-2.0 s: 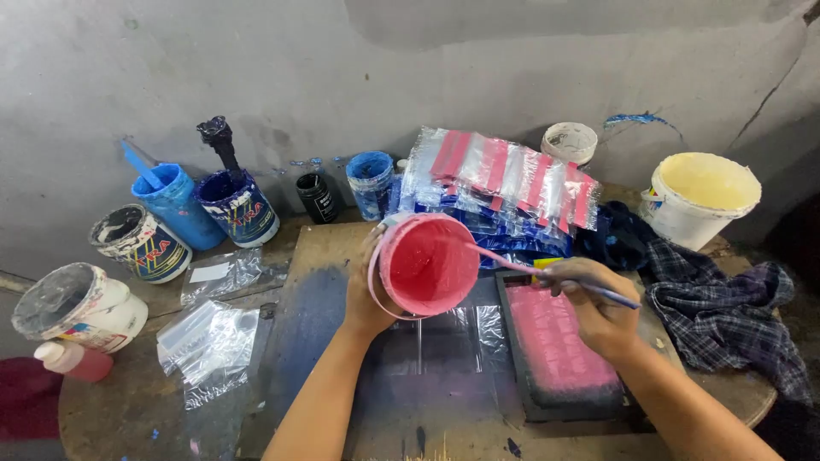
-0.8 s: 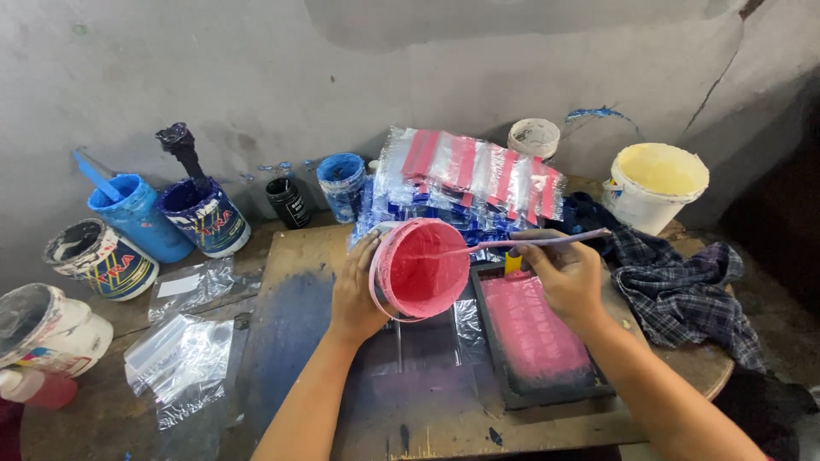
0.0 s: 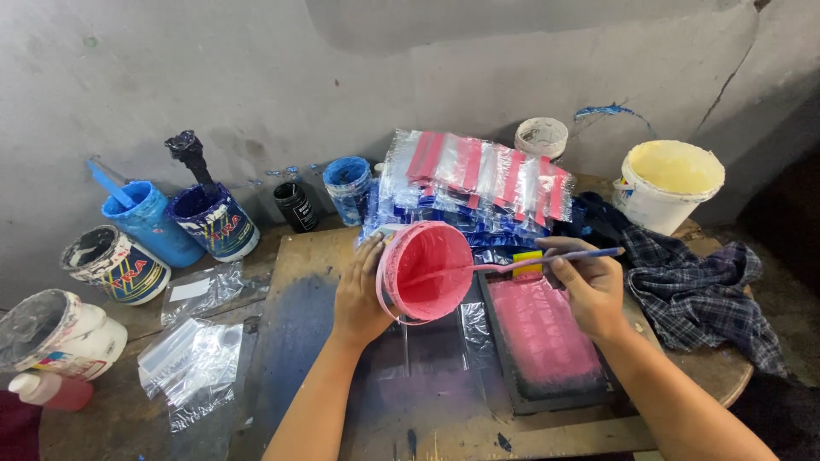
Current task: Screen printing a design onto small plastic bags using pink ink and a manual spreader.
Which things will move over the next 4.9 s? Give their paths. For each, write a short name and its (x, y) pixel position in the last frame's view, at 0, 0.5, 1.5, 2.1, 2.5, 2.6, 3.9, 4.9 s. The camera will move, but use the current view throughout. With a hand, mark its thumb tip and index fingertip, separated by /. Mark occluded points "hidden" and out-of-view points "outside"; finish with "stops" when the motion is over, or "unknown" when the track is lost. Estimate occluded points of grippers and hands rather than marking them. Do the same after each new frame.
long ink-coated stirring stick: (521, 264) (519, 264) (519, 283) (504, 302) (525, 289) (523, 291) (531, 285) (521, 294)
right hand: (554, 255)/(540, 243) (557, 255)/(552, 253) (546, 285)/(549, 286) (532, 311)/(521, 312) (547, 301)/(541, 304) (544, 305)/(537, 307) (550, 290)/(544, 297) (544, 296)/(540, 303)

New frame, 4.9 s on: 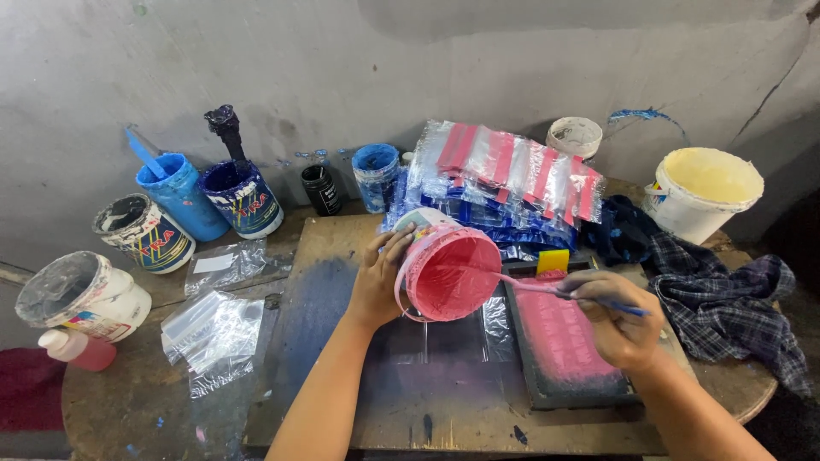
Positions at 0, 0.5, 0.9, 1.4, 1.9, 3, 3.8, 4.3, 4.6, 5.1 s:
pink ink bucket: (446, 266) (446, 268) (447, 263) (461, 262) (478, 272) (477, 267) (476, 267) (477, 269) (481, 271) (466, 249)
long ink-coated stirring stick: (551, 289) (565, 283) (558, 278) (573, 249) (624, 235) (725, 251) (721, 256) (717, 256) (702, 249) (582, 243)
left hand: (432, 279)/(416, 238) (432, 277)/(416, 238) (432, 275)/(412, 234) (442, 277)/(421, 234) (466, 304)/(442, 247) (459, 301)/(431, 245) (459, 300)/(432, 246) (459, 302)/(434, 246) (461, 305)/(437, 247) (459, 291)/(419, 236)
right hand: (576, 293)/(570, 301) (587, 286)/(581, 291) (578, 286)/(568, 291) (610, 242)/(600, 248) (674, 215)/(669, 216) (775, 219)/(768, 218) (770, 219)/(762, 218) (767, 220)/(759, 219) (762, 219)/(761, 221) (593, 238)/(593, 230)

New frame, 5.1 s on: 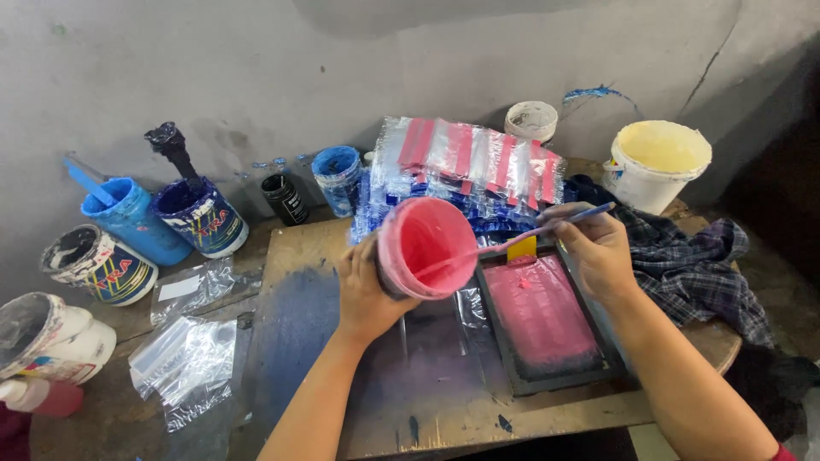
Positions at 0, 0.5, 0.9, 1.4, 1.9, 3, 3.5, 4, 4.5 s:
pink ink bucket: (424, 250) (306, 223) (292, 230) stops
long ink-coated stirring stick: (518, 239) (311, 175) stops
small yellow squeegee: (521, 250) (521, 250) (521, 250) (521, 250) (515, 259) (519, 290) (530, 317) (543, 352) (529, 291)
left hand: (428, 289)/(381, 239) (346, 250)/(277, 237) (339, 249)/(269, 244) (284, 273)/(225, 273) (492, 346)/(476, 270) (510, 363)/(482, 288) stops
right hand: (552, 222)/(551, 214) (525, 235)/(517, 224) (523, 238)/(514, 231) (529, 237)/(520, 229) (519, 260)/(513, 248) (556, 298)/(517, 288) (561, 330)/(526, 315) (571, 362)/(546, 352) (555, 297)/(536, 288)

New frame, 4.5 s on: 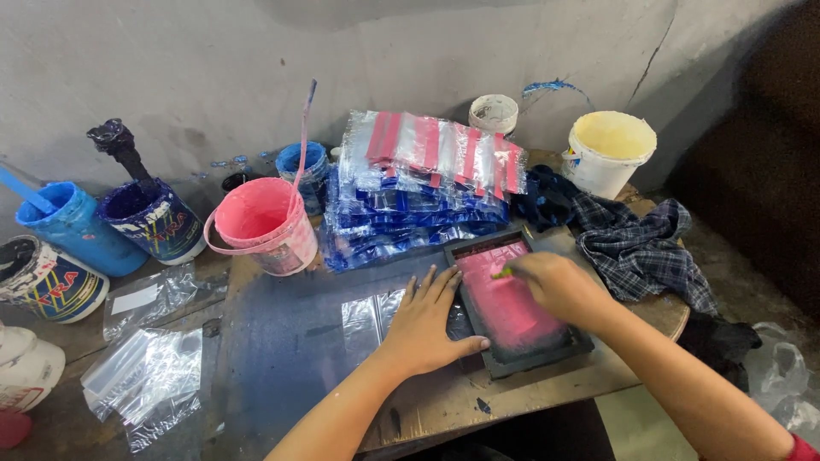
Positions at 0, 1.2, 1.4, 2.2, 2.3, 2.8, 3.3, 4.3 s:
small yellow squeegee: (504, 273) (523, 332) (512, 295) (511, 320) (513, 322) (482, 262) (506, 311) (501, 247)
right hand: (529, 276)/(510, 270) (561, 334)/(525, 324) (528, 297)/(512, 297) (543, 323)/(516, 317) (555, 331)/(516, 320) (507, 258)/(486, 258) (536, 314)/(507, 310) (509, 245)/(500, 244)

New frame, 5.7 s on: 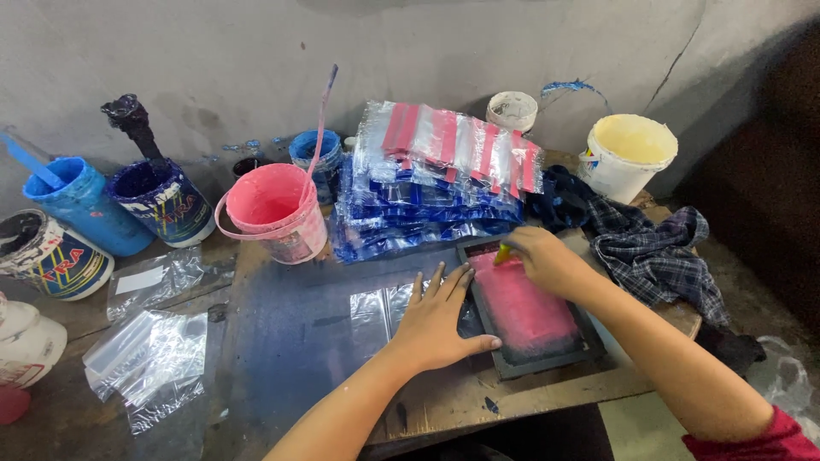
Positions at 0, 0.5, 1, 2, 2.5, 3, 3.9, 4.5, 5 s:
small yellow squeegee: (502, 254) (504, 263) (525, 311) (497, 276) (526, 329) (560, 297) (559, 302) (558, 301) (523, 289)
left hand: (505, 341)/(472, 274) (504, 339)/(471, 273) (502, 340)/(471, 275) (503, 341)/(471, 274) (501, 345)/(469, 273) (499, 341)/(466, 272) (499, 336)/(468, 268) (415, 294)/(409, 277) (396, 289)/(395, 290)
right hand: (509, 250)/(500, 247) (516, 260)/(503, 255) (544, 308)/(522, 302) (510, 274)/(492, 269) (559, 336)/(528, 332) (574, 303)/(563, 298) (575, 304)/(562, 302) (575, 307)/(561, 299) (542, 293)/(529, 287)

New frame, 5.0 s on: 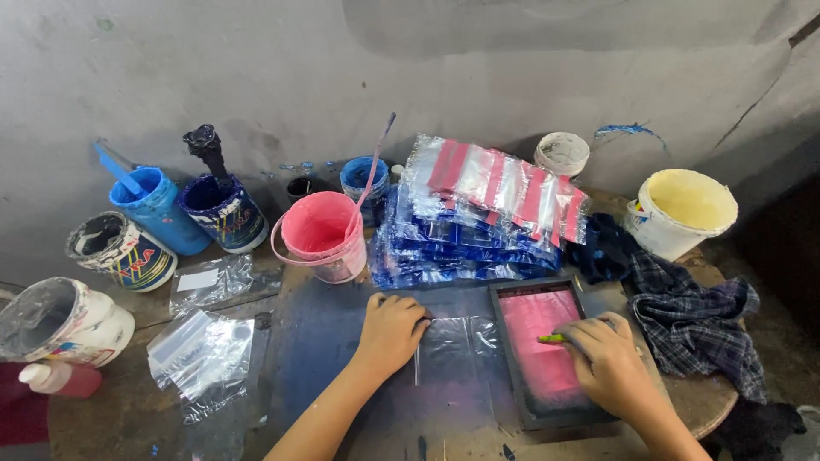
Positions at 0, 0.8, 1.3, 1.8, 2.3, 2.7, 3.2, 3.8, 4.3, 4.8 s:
small yellow squeegee: (551, 338) (552, 325) (544, 291) (560, 357) (541, 310) (531, 325) (551, 375) (514, 309) (541, 393) (531, 290)
left hand: (426, 319)/(425, 319) (484, 345)/(473, 294) (525, 393)/(501, 304) (524, 394)/(499, 308) (525, 394)/(501, 306) (526, 394)/(498, 316) stops
right hand: (570, 345)/(558, 336) (582, 338)/(558, 321) (561, 291)/(542, 284) (587, 363)/(557, 353) (560, 317)/(542, 310) (559, 332)/(532, 327) (589, 383)/(550, 384) (538, 312)/(514, 307) (579, 400)/(541, 390) (550, 291)/(529, 284)

